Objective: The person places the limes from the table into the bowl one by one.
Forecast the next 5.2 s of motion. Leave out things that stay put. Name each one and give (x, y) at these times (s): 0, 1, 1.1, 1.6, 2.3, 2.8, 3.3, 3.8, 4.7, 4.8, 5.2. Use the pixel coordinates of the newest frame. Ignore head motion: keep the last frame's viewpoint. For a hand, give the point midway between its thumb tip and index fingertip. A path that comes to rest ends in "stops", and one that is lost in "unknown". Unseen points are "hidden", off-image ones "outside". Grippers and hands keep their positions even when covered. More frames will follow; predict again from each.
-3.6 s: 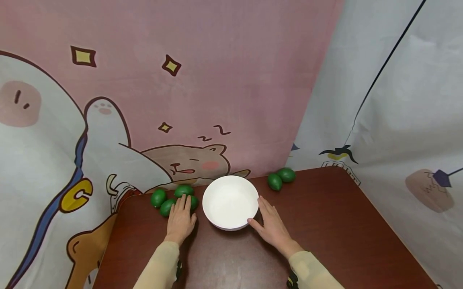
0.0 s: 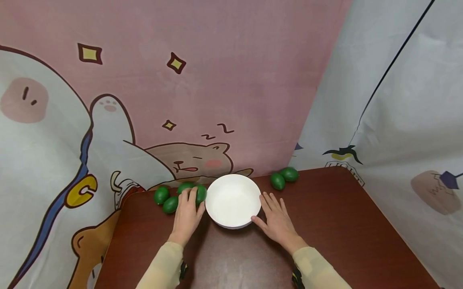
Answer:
green lime: (198, 194) (210, 198) (212, 199) (215, 201) (220, 206) (222, 208) stops
left hand: (204, 195) (218, 198) (219, 198) (223, 201) (228, 206) stops

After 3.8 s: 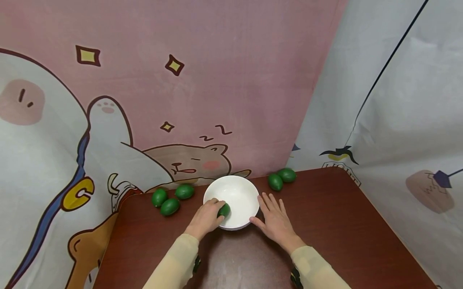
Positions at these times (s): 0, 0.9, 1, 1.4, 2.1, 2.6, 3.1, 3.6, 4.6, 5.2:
left hand: (229, 211) (229, 211) (229, 211) (228, 210) (219, 207) (207, 207) (195, 210) (186, 211) (177, 206) (176, 207)

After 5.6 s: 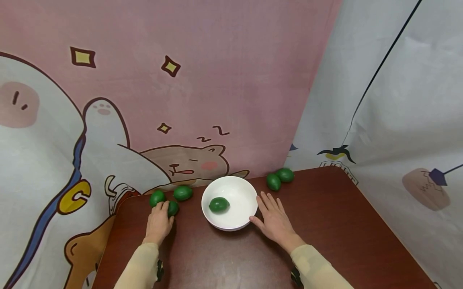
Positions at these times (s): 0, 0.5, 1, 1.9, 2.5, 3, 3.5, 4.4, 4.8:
green lime: (170, 209) (174, 212) (176, 213) (182, 214) (186, 208) (192, 205) (198, 203) (211, 207) (215, 209)
left hand: (175, 209) (179, 212) (182, 214) (188, 213) (192, 208) (197, 204) (204, 202) (218, 206) (222, 208)

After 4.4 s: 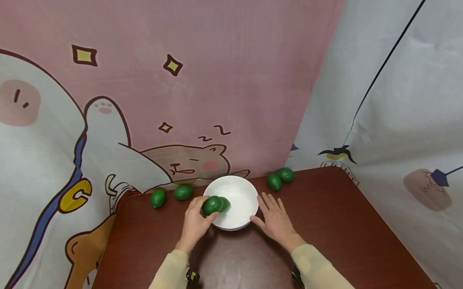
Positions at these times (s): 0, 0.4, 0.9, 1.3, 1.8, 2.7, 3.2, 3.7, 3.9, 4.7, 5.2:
green lime: (212, 206) (216, 208) (220, 211) (222, 213) (224, 214) stops
left hand: (219, 206) (223, 208) (227, 210) (229, 212) (230, 214) (229, 217) (229, 214) (228, 210) (228, 211) (221, 208) (208, 208)

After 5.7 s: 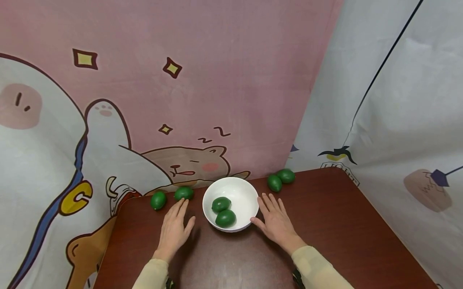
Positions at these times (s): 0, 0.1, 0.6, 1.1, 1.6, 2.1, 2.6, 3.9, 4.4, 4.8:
green lime: (158, 201) (158, 201) (158, 201) (158, 201) (158, 201) (158, 201) (159, 199) (161, 203) (165, 206) (167, 209)
left hand: (195, 209) (193, 209) (183, 206) (174, 202) (169, 201) (166, 200) (166, 199) (167, 204) (171, 207) (172, 209)

